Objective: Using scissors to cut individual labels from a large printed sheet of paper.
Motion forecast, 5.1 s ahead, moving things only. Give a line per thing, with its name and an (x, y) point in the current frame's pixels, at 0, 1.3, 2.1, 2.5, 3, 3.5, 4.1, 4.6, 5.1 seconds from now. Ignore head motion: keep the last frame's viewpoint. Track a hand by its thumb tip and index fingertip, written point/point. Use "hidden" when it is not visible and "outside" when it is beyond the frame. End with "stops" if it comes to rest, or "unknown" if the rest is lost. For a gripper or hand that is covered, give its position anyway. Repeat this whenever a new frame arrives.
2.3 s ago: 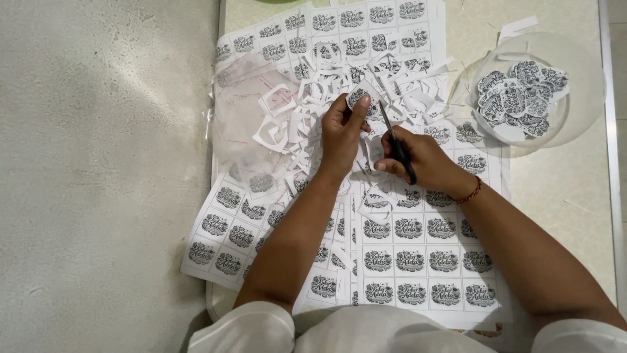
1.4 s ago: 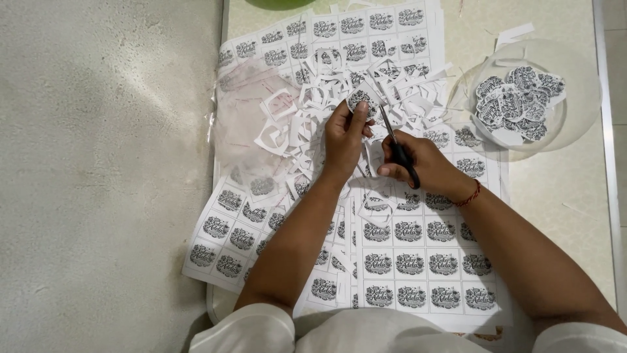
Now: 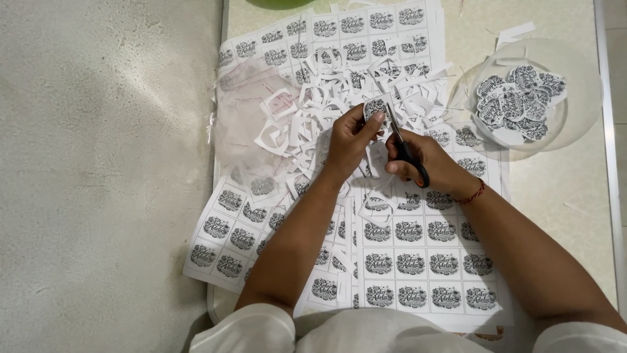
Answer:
left hand: (381, 115)/(384, 116) (374, 110)/(381, 120) (380, 117)/(386, 119) (378, 116)/(382, 117) (375, 111)/(377, 121) (375, 114)/(376, 125) (376, 111)/(377, 124) (373, 107)/(376, 118) (371, 106)/(373, 115)

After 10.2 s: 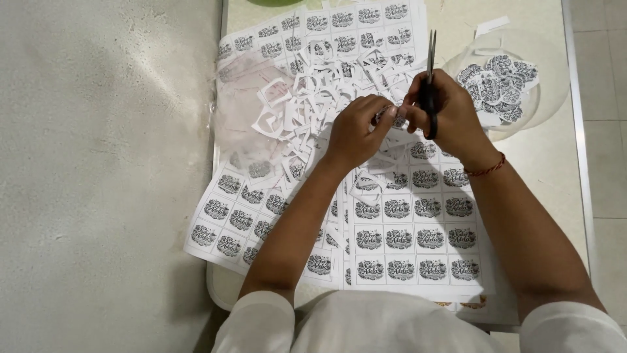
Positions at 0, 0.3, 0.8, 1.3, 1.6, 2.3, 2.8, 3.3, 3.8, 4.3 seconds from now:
black-handled scissors: (429, 88) (548, 42) (423, 151) (444, 140) (448, 136) (449, 133) (450, 133) (455, 131) (455, 124) (456, 122)
small cut-out label: (394, 118) (487, 54) hidden hidden hidden hidden hidden hidden hidden hidden
pile of paper scraps: (331, 100) (331, 100) (331, 100) (345, 106) (345, 92) (346, 73) (346, 73) (354, 83) (374, 115) (374, 115)
left hand: (394, 110)/(393, 115) (359, 74)/(366, 79) (224, 47)/(219, 40) (383, 184)/(386, 122) (367, 146)/(381, 126) (327, 159)/(344, 98) (326, 103)/(333, 84) (344, 113)/(342, 48) (380, 199)/(353, 169) (377, 193)/(349, 163)
right hand: (403, 110)/(412, 95) (504, 53)/(531, 34) (395, 151)/(415, 123) (413, 132)/(437, 117) (414, 134)/(436, 121) (416, 135)/(435, 120) (415, 134)/(435, 119) (426, 134)/(441, 121) (426, 121)/(441, 115) (425, 121)/(437, 115)

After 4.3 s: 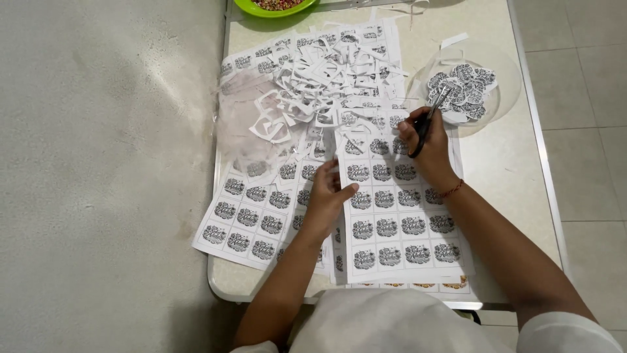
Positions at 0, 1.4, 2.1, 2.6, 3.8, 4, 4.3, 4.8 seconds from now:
black-handled scissors: (427, 121) (426, 171) (427, 131) (454, 113) (462, 113) stops
full printed label sheet: (395, 185) (278, 167) (348, 140) (387, 101) (396, 106) stops
printed label sheet with curled edge: (263, 207) (263, 207) (263, 207) (249, 206) (270, 203) (270, 203) (274, 204) (287, 207)
left hand: (360, 186)/(336, 162) (226, 186)/(226, 164) (291, 139)/(295, 122) (292, 162)/(286, 144) (360, 215)/(348, 185) (347, 207)/(333, 187) (263, 200)/(236, 186) (249, 200)/(243, 200)
right hand: (399, 121)/(411, 116) (418, 191)/(423, 164) (400, 140)/(409, 132) (415, 116)/(432, 109) (426, 109)/(444, 104) stops

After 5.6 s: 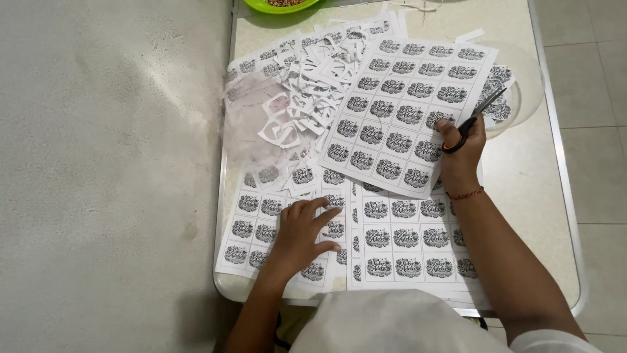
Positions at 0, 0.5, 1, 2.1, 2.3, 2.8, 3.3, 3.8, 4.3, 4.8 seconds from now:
left hand: (339, 249)/(338, 211) (350, 284)/(356, 226) (343, 242)/(355, 219) (359, 227)/(354, 212) (364, 224)/(354, 200) (371, 219)/(361, 229) (354, 219)/(346, 184) (375, 260)/(385, 221) (347, 244)/(361, 220) (341, 226)/(329, 198)
right hand: (443, 121)/(456, 106) (441, 121)/(454, 105) (430, 117)/(451, 114) (430, 116)/(450, 116) (430, 116)/(451, 117) (432, 117)/(450, 114) (433, 117)/(450, 110) (441, 121)/(454, 103) (428, 115)/(451, 117) (423, 116)/(446, 120)

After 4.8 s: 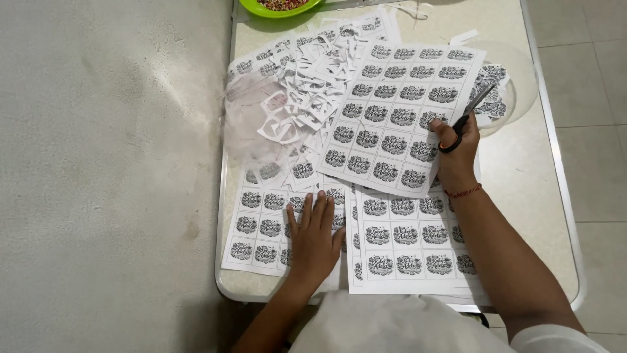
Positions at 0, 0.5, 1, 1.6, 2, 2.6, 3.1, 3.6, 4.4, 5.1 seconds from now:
full printed label sheet: (398, 116) (399, 117) (403, 119) (404, 121) (401, 122) (400, 125) (393, 129) stops
pile of paper scraps: (311, 84) (311, 84) (311, 84) (311, 84) (311, 84) (311, 104) (314, 102) (312, 98) (310, 103) (310, 103)
printed label sheet with curled edge: (280, 208) (280, 208) (280, 208) (285, 210) (283, 213) (290, 218) stops
printed label sheet, partly covered: (308, 51) (308, 51) (308, 51) (308, 51) (308, 51) (308, 51) (316, 61) (316, 56) (314, 64) (313, 66)
left hand: (344, 227)/(331, 199) (338, 223)/(344, 198) (343, 243)/(332, 205) (316, 195)/(315, 176) (316, 192)/(316, 177) (283, 98)/(278, 85) (308, 63)/(286, 36) (293, 64)/(294, 39) (293, 77)/(285, 61) (302, 88)/(285, 67)
right hand: (423, 116)/(447, 119) (426, 117)/(449, 123) (444, 123)/(452, 112) (442, 125)/(452, 117) (442, 128)/(451, 115) (442, 131)/(451, 116) (440, 137)/(445, 127) (438, 136)/(444, 121) (431, 133)/(442, 123) (430, 134)/(441, 126)

